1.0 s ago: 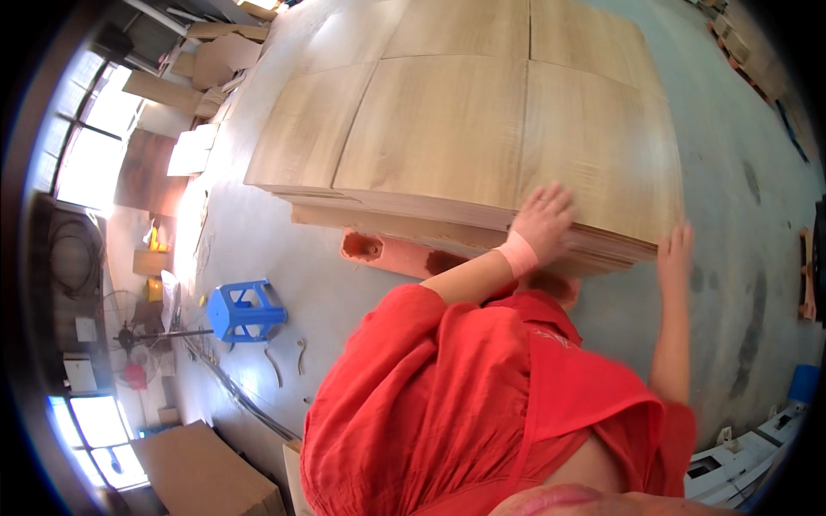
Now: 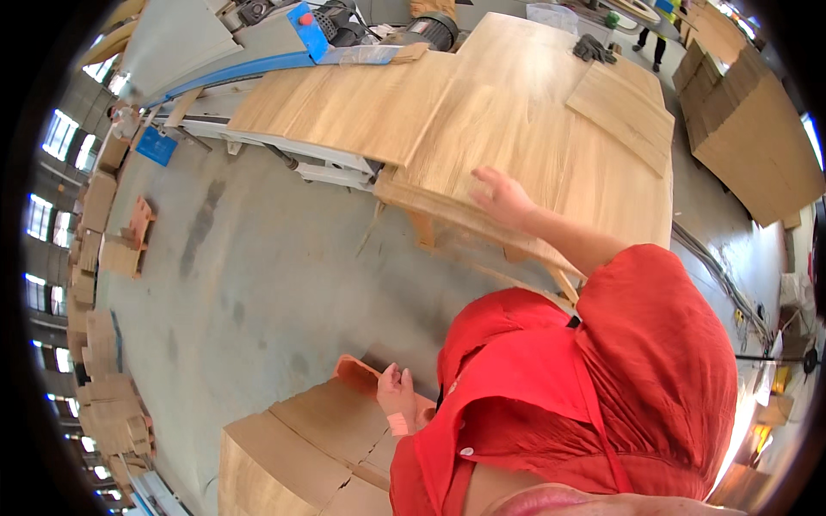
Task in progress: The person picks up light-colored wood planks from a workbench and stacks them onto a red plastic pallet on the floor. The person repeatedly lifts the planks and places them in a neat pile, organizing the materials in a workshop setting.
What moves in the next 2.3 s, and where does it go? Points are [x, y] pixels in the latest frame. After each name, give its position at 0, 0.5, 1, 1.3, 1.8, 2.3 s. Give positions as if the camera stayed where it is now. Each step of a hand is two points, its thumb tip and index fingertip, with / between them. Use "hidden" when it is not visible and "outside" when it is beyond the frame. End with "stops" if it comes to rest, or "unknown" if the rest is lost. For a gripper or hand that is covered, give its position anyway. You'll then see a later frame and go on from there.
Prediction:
light wood panel: [381, 108] [454, 134] [495, 156] [498, 168] [576, 223] [624, 245]
left hand: [407, 373]/[395, 366] [456, 323]/[444, 321] [401, 181]/[379, 181] [417, 184]/[391, 195] [499, 285]/[470, 283] [545, 302]/[515, 295]
right hand: [474, 192]/[477, 173] [502, 145]/[502, 151] [561, 195]/[569, 197] [561, 166]/[563, 167] [624, 217]/[620, 220] [666, 246]/[655, 251]

